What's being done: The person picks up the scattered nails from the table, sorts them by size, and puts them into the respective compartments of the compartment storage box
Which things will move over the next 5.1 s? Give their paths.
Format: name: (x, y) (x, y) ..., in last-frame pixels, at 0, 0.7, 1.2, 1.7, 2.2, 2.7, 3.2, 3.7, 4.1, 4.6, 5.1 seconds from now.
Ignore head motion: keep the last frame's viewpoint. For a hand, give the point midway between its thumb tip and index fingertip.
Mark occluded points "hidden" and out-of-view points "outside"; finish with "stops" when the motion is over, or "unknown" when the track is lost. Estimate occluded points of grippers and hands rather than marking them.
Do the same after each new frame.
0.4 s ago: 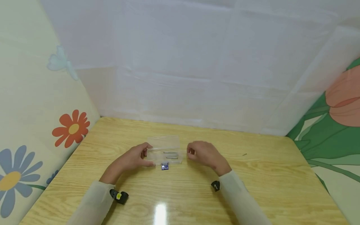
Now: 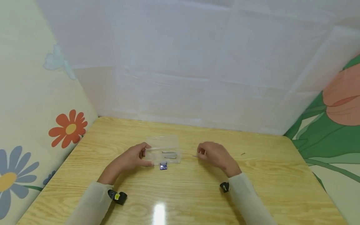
long steel nail: (196, 156) (200, 157) (200, 157) (200, 158) (200, 158) (196, 157) (189, 154) (181, 152) (175, 150) (172, 149) (171, 150)
right hand: (193, 154) (201, 158) (201, 159) (201, 161) (201, 161) (197, 161) (191, 158) (183, 155) (178, 153) (174, 152) (173, 151)

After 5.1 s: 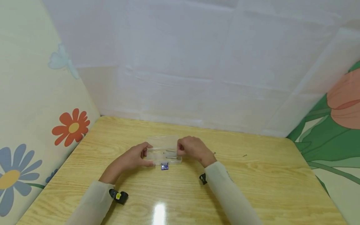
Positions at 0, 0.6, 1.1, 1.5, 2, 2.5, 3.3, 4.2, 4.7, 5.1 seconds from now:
medium steel nail: (214, 153) (214, 153) (214, 153) (214, 153) (214, 153) (212, 156) (212, 155) (213, 154) (206, 155) (194, 155)
right hand: (175, 152) (175, 152) (186, 153) (196, 154) (207, 151) (209, 153) (209, 155) (211, 157) (205, 158) (193, 157)

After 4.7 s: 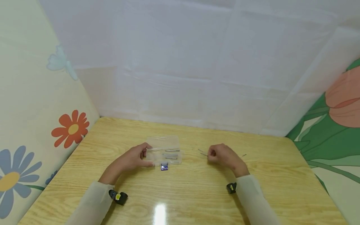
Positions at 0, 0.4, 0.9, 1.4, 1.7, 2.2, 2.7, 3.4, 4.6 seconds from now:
medium steel nail: (205, 155) (193, 155) (181, 155) (173, 154) (172, 157) stops
right hand: (204, 158) (193, 158) (180, 156) (174, 157) (172, 158) (178, 154) (195, 151) (207, 155) (208, 157)

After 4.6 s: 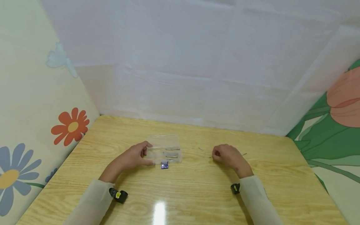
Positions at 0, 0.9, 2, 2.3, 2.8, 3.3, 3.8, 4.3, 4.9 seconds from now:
short steel nail: (211, 157) (212, 158) (202, 156) (190, 156) (170, 156) (162, 158) (159, 161) stops
right hand: (208, 156) (209, 159) (199, 157) (188, 157) (170, 157) (161, 157) (159, 156) (167, 151) (192, 145)

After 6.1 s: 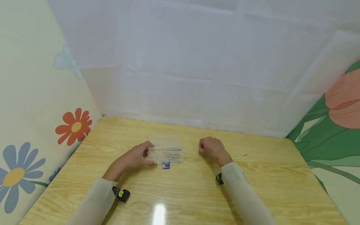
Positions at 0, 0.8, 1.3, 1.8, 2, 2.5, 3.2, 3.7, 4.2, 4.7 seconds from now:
short steel nail: (199, 151) (198, 151) (195, 151) (185, 151) (178, 152) (163, 155) (160, 156) (160, 159) stops
right hand: (196, 149) (196, 152) (192, 152) (183, 151) (176, 152) (162, 155) (158, 155) (158, 154) (169, 154) unknown

